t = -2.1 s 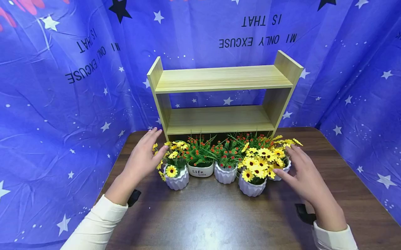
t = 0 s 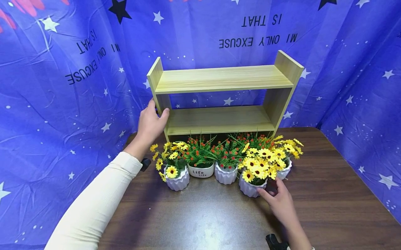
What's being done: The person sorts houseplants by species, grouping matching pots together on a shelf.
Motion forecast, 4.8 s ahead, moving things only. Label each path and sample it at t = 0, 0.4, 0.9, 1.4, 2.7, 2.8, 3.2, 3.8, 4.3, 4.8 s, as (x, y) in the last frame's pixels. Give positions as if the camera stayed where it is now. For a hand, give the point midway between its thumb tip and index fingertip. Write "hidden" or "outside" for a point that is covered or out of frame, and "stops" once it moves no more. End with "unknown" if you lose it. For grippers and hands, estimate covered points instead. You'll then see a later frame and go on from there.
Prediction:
yellow daisies in white faceted pot: (254, 176) (254, 176) (254, 176) (255, 176) (256, 175) (257, 175) (259, 172) (267, 157) (270, 138) (276, 119)
right hand: (263, 183) (260, 182) (259, 183) (257, 182) (261, 179) (261, 179) (264, 176) (270, 165) (273, 146) (280, 128)

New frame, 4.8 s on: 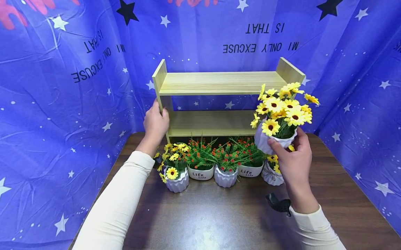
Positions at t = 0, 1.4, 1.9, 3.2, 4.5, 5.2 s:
yellow daisies in white faceted pot: (278, 124) (287, 62) (281, 58) (274, 54) stops
right hand: (282, 133) (290, 71) (284, 68) (277, 61) (273, 133) (255, 173)

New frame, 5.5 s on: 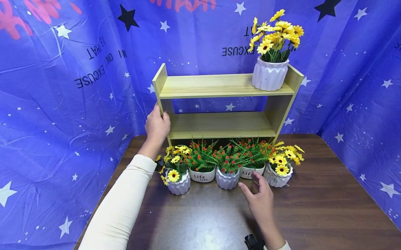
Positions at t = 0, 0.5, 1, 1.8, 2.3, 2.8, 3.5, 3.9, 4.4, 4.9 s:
red flowers in round white faceted pot: (228, 169) (228, 169) (228, 169) (228, 168) (228, 168) (229, 167) (238, 158) (248, 135) (252, 122) (253, 116)
right hand: (247, 179) (237, 177) (233, 176) (231, 173) (231, 173) (231, 173) (240, 163) (251, 140) (256, 125) (257, 119)

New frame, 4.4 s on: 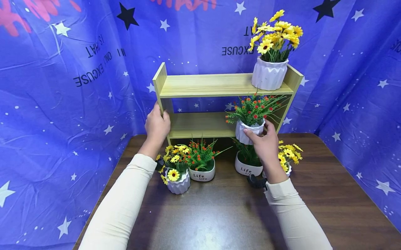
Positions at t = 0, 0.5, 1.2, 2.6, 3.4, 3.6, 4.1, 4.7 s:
red flowers in round white faceted pot: (251, 121) (252, 116) (255, 109) stops
right hand: (255, 124) (256, 118) (259, 109) (268, 123) (290, 155) (294, 160) (294, 168) (287, 175)

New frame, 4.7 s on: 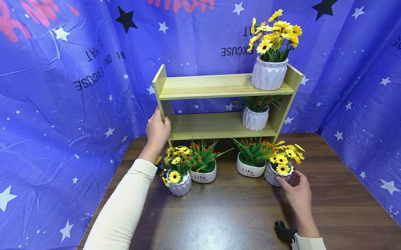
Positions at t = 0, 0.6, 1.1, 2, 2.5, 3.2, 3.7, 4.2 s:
yellow daisies in white pot with twine bow: (279, 167) (279, 167) (280, 166) (282, 165) (285, 159) (285, 136) (271, 107) (254, 88)
right hand: (289, 175) (286, 173) (283, 171) (287, 170) (291, 165) (291, 140) (276, 113) (260, 92)

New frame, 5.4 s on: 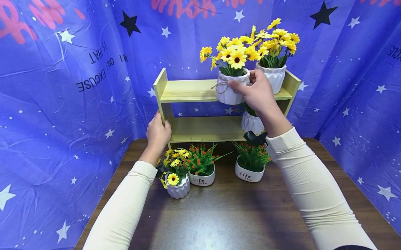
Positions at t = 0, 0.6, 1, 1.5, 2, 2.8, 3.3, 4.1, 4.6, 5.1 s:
yellow daisies in white pot with twine bow: (233, 72) (226, 67) stops
right hand: (238, 78) (231, 74) (230, 73) (240, 76) (261, 129) (275, 163) (267, 168) (259, 169) (258, 170) (256, 168)

